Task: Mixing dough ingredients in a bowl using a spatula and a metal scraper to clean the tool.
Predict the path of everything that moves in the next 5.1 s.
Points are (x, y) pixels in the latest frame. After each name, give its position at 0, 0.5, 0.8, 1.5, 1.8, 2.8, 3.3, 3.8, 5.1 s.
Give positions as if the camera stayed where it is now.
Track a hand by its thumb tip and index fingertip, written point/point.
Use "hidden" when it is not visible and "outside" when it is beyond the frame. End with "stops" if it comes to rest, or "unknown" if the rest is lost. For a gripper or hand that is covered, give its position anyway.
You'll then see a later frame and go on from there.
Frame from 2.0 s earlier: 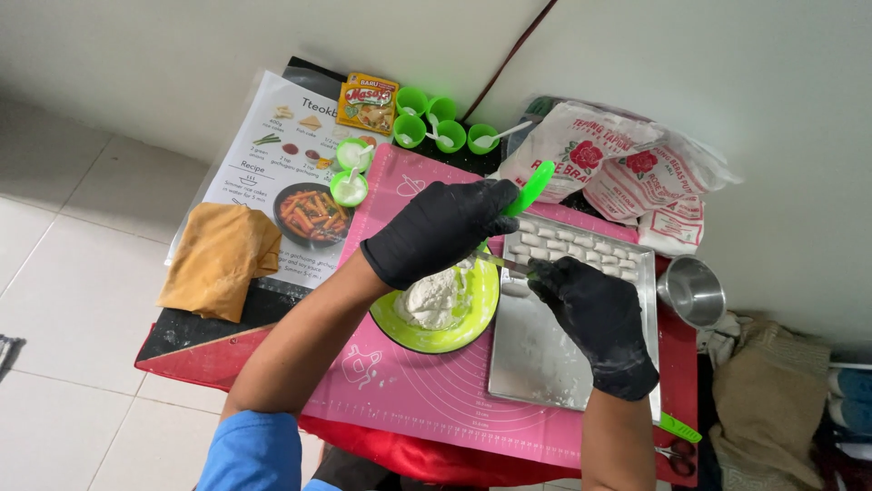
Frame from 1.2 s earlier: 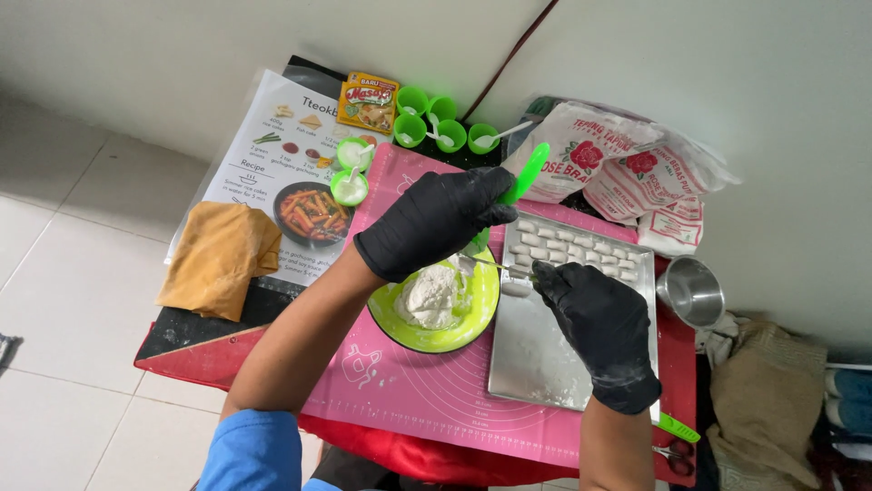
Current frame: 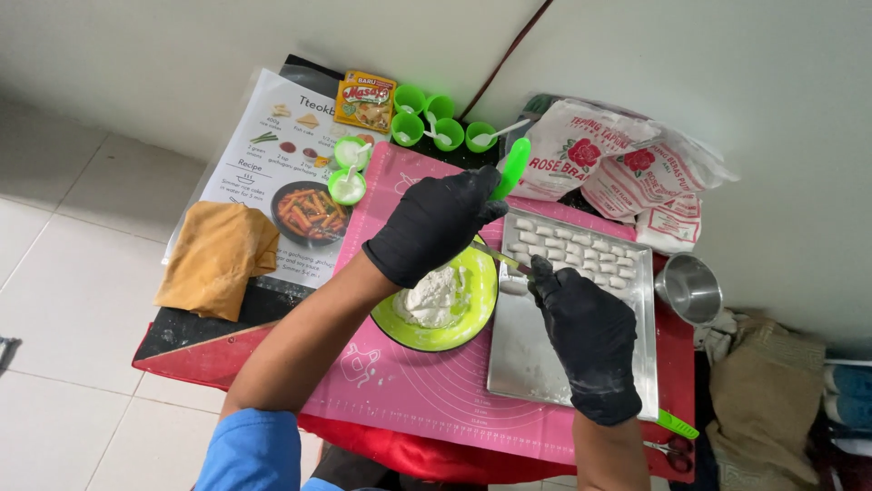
green plastic spatula: (493, 198) (491, 196) (499, 197) (506, 197) (498, 189) (496, 178) (499, 185) (526, 250) (468, 198)
small metal knife with green handle: (520, 267) (514, 273) (516, 276) (517, 279) (518, 271) (516, 278) (519, 287) (520, 296) (511, 255)
left hand: (501, 211)/(491, 178) (500, 209)/(489, 179) (507, 210)/(496, 192) (514, 210)/(499, 205) (519, 197)/(503, 189) (512, 186)/(499, 164) (527, 204)/(508, 174) (537, 248)/(538, 222) (489, 177)/(471, 179)
right hand: (542, 290)/(548, 274) (530, 292)/(542, 282) (530, 298)/(536, 286) (519, 296)/(534, 283) (530, 290)/(540, 277) (555, 296)/(558, 287) (525, 296)/(532, 275) (516, 304)/(527, 289) (535, 288)/(542, 268)

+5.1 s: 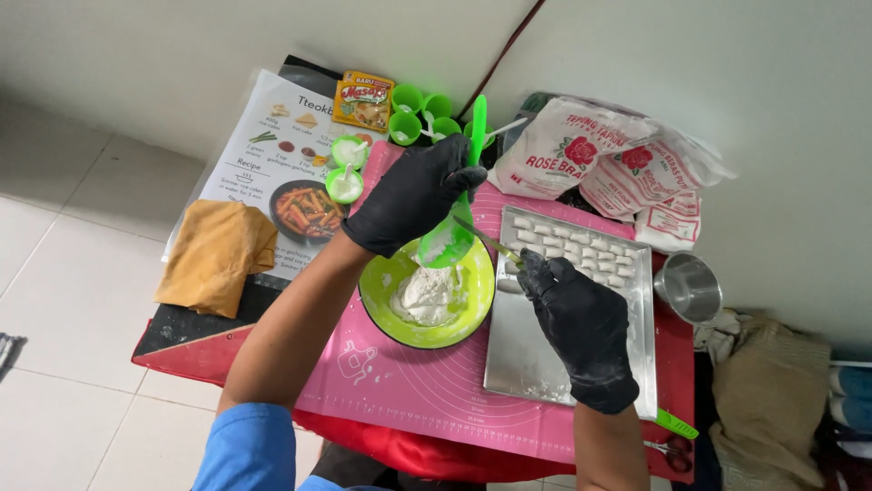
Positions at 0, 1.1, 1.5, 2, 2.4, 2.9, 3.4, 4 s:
green plastic spatula: (463, 195) (493, 194) (497, 198) (485, 177) (483, 185) (510, 226) (499, 221) (459, 192)
small metal knife with green handle: (507, 252) (506, 261) (504, 259) (512, 252) (500, 264) (498, 285) (515, 294) (533, 295)
left hand: (484, 174)/(466, 177) (518, 200)/(504, 189) (513, 207)/(500, 192) (498, 182)/(487, 172) (512, 187)/(502, 165) (520, 228)/(520, 192) (513, 227)/(506, 194) (469, 162)/(481, 165)
right hand: (531, 285)/(537, 265) (523, 280)/(530, 266) (524, 277)/(530, 265) (541, 280)/(544, 262) (512, 282)/(519, 270) (509, 303)/(529, 286) (516, 301)/(529, 284) (542, 311)/(549, 283)

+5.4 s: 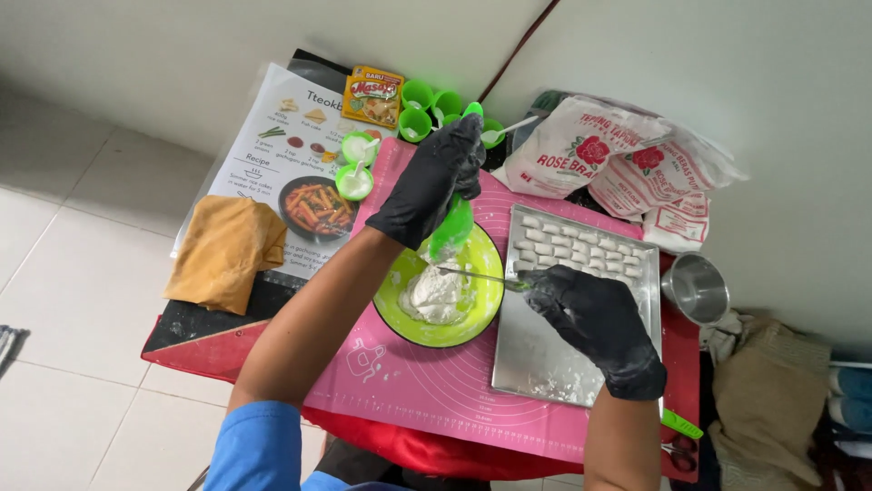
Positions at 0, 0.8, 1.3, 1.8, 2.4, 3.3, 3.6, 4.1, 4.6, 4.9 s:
green plastic spatula: (458, 198) (465, 211) (459, 212) (453, 207) (455, 207) (447, 213) (439, 204) (439, 200) (447, 201) (461, 221)
small metal knife with green handle: (505, 281) (492, 278) (506, 268) (485, 278) (494, 276) (499, 279) (512, 273) (496, 278) (507, 273) (518, 252)
left hand: (480, 110)/(465, 149) (495, 125)/(473, 164) (475, 128)/(462, 164) (474, 107)/(449, 162) (476, 110)/(455, 171) (444, 108)/(440, 166) (438, 99)/(434, 157) (433, 92)/(432, 152) (451, 96)/(446, 160) (478, 127)/(470, 180)
right hand: (532, 298)/(541, 284) (506, 288)/(511, 278) (524, 281)/(530, 270) (495, 290)/(499, 274) (505, 289)/(508, 277) (511, 289)/(515, 281) (526, 284)/(536, 275) (505, 284)/(512, 277) (511, 284)/(521, 279) (527, 269)/(539, 261)

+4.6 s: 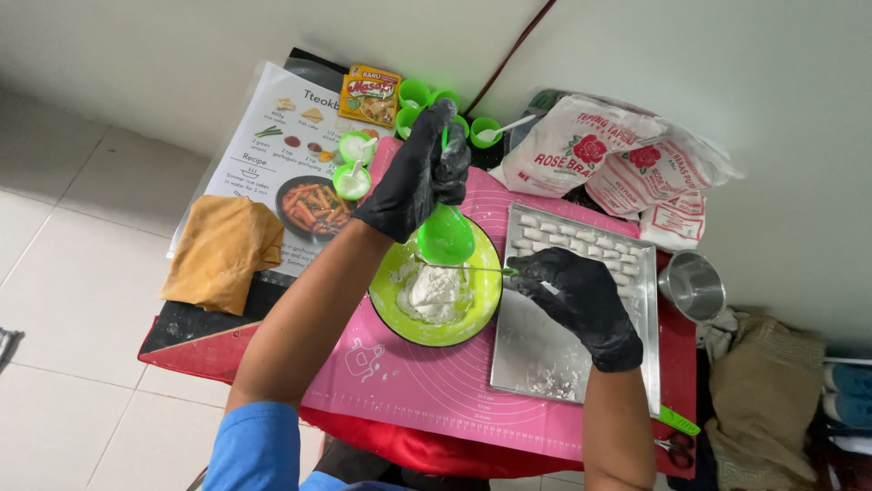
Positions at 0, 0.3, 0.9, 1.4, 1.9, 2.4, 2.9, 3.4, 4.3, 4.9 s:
green plastic spatula: (444, 199) (458, 220) (457, 239) (459, 231) (464, 221) (466, 223) (465, 226) (467, 218) stops
small metal knife with green handle: (504, 271) (515, 250) (515, 264) (523, 261) (536, 264) (539, 275) (541, 275) (548, 285) (540, 280) (538, 286)
left hand: (448, 94)/(442, 159) (475, 126)/(467, 178) (500, 159)/(479, 207) (503, 154)/(499, 189) (506, 154)/(510, 163) (504, 156)/(506, 164) (508, 166)/(506, 161) (504, 157)/(508, 154) (492, 147)/(504, 155) (497, 149)/(505, 147)
right hand: (508, 282)/(518, 277) (524, 267)/(536, 259) (525, 275)/(539, 268) (539, 276)/(549, 264) (541, 284)/(557, 261) (545, 295)/(558, 271) (548, 299)/(562, 274) (554, 305)/(568, 271) (545, 303)/(555, 277) (545, 303)/(556, 278)

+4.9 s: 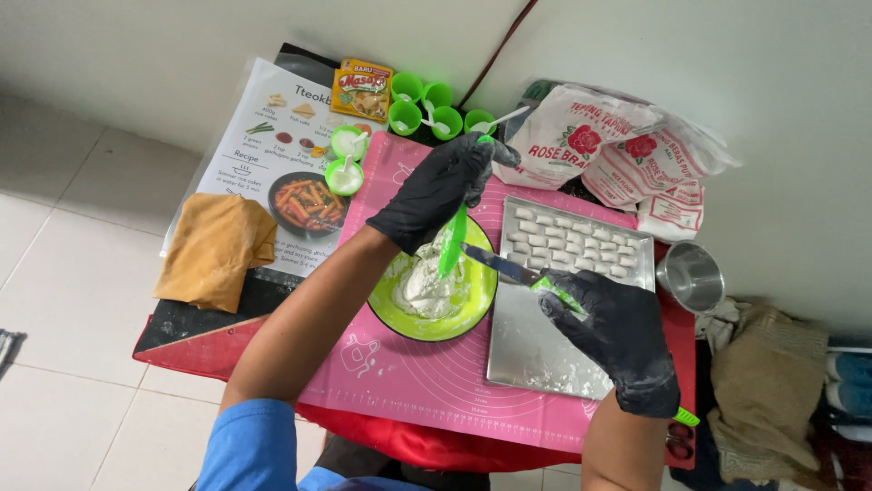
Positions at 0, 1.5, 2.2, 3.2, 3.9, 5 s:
green plastic spatula: (461, 211) (444, 206) (443, 211) (447, 206) stops
small metal knife with green handle: (533, 280) (516, 269) (485, 281) (497, 278) (511, 255) (497, 269)
left hand: (489, 142)/(498, 140) (467, 127)/(473, 155) (459, 126)/(462, 133) (451, 115)/(463, 128) (438, 108)/(452, 128) (445, 116)/(452, 136)
right hand: (540, 297)/(551, 271) (527, 291)/(532, 265) (497, 294)/(505, 279) (515, 302)/(510, 281) (525, 279)/(533, 261) (521, 286)/(525, 270)

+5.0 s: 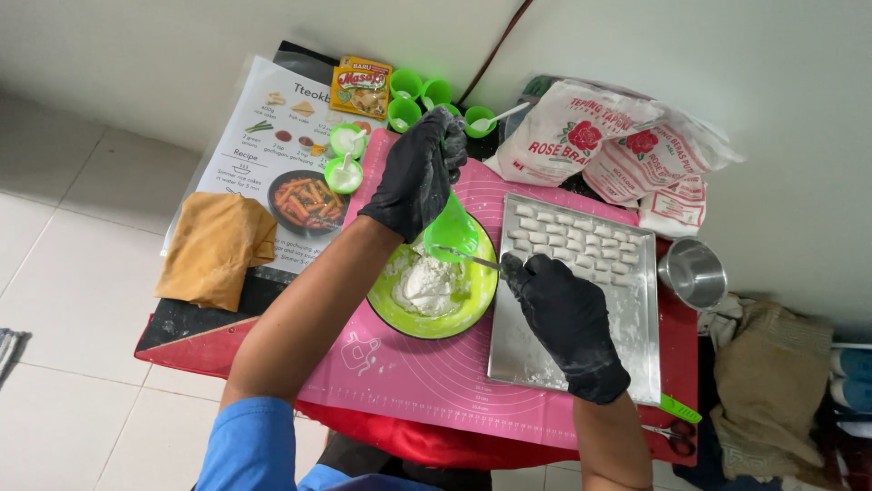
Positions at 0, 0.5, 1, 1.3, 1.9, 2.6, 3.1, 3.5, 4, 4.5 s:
green plastic spatula: (448, 200) (447, 204) (450, 207) (448, 212) (439, 223) (433, 234) (433, 237) (433, 239) (424, 231) (431, 217)
small metal knife with green handle: (497, 266) (500, 257) (504, 261) (509, 246) (503, 262) (499, 272) stops
left hand: (443, 113)/(451, 133) (444, 113)/(455, 131) (444, 112)/(454, 131) (460, 124)/(462, 136) (459, 126)/(469, 135) (470, 127)/(453, 126) (477, 129)/(461, 123) (475, 134)/(455, 124) (458, 114)/(437, 107) (440, 108)/(446, 112)
right hand: (521, 283)/(525, 267) (521, 288)/(531, 271) (523, 283)/(535, 272) (519, 270)/(533, 255) (526, 281)/(535, 267) (520, 292)/(529, 270) (515, 302)/(520, 286) (519, 302)/(522, 284) (513, 301)/(526, 287) (514, 299)/(518, 280)

